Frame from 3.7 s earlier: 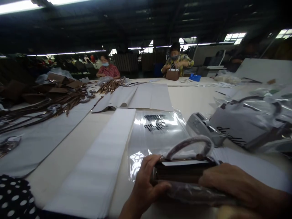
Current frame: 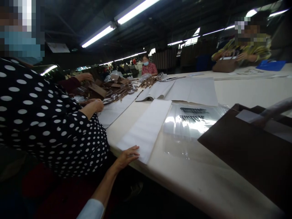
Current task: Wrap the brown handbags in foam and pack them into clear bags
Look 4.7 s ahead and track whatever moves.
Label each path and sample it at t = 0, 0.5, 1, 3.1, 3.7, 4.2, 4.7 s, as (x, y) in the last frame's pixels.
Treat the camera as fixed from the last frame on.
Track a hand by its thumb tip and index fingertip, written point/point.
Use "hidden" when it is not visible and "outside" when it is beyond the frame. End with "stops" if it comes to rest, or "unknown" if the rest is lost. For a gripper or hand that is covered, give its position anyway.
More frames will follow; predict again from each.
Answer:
brown handbag: hidden hidden (262, 168) (211, 142) (235, 173) (223, 161) (234, 170)
white foam sheet: (146, 128) (153, 125) (196, 165) (209, 102) (212, 127) (208, 125) (214, 139)
left hand: (140, 159)/(140, 158) (164, 126)/(165, 125) (219, 203)/(220, 202) (216, 79)/(196, 74) (210, 153)/(214, 145) (224, 139)/(209, 130) (230, 160)/(228, 159)

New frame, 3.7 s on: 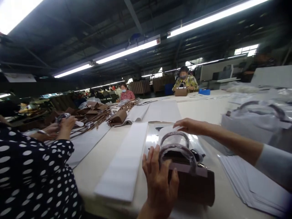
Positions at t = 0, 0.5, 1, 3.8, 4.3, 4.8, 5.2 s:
brown handbag: (187, 181) (183, 173) (188, 179) (197, 192) (192, 181) stops
white foam sheet: (176, 143) (171, 142) (175, 154) (213, 216) (192, 191) (196, 150) outside
left hand: (169, 168)/(170, 160) (179, 152)/(170, 147) (181, 170)/(181, 170) (193, 205)/(195, 206) (184, 175)/(181, 165) (189, 152)/(188, 150) (195, 160)/(191, 158)

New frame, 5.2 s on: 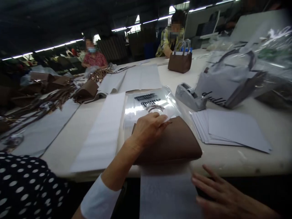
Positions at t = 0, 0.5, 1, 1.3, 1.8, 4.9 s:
brown handbag: (167, 141) (169, 143) (166, 141) (159, 140) (162, 140) (158, 138)
white foam sheet: (167, 192) (168, 189) (163, 155) (160, 132) (161, 132) (157, 136)
left hand: (169, 123)/(165, 122) (168, 123)/(167, 122) (174, 130)/(174, 135) (174, 140)/(178, 133) (176, 140)/(181, 131) (175, 153)/(183, 149)
right hand: (207, 214)/(193, 203) (209, 217)/(197, 216) (184, 145)/(188, 146) (184, 139)/(189, 138) (181, 166)/(179, 151) (209, 105)/(214, 109)

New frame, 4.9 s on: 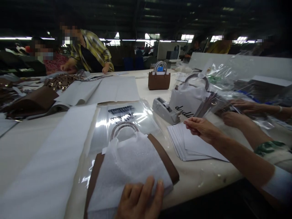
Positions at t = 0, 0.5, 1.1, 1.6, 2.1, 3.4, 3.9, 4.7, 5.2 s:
brown handbag: (131, 173) (125, 185) (128, 185) (129, 183) (134, 184) (134, 183) (136, 180) (138, 175) (135, 178)
white foam sheet: (130, 170) (123, 180) (127, 179) (128, 177) (125, 181) (132, 180) (132, 176) (137, 168) (133, 175)
left hand: (153, 195)/(162, 187) (154, 203)/(162, 188) (156, 200)/(164, 188) (158, 208)/(171, 196) outside (104, 196)/(102, 195) (100, 192)/(102, 174) (118, 141)/(112, 148) (85, 178)/(89, 180)
right hand: (183, 124)/(187, 128) (169, 188)/(171, 195) (175, 199)/(179, 191) (187, 186)/(182, 172) (122, 216)/(118, 169) outside outside outside outside

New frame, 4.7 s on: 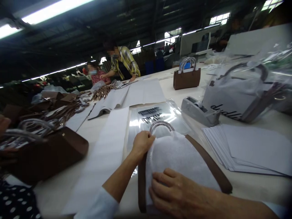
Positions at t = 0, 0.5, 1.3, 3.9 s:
brown handbag: (180, 170) (179, 172) (180, 171) (170, 168)
white foam sheet: (178, 164) (177, 169) (178, 169) (170, 168)
left hand: (155, 137)/(151, 143) (136, 164)/(139, 166) (147, 208)/(152, 205) (156, 208)/(157, 202)
right hand: (159, 204)/(159, 203) (164, 204)/(154, 200) (164, 218)/(150, 206) (227, 121)/(228, 123)

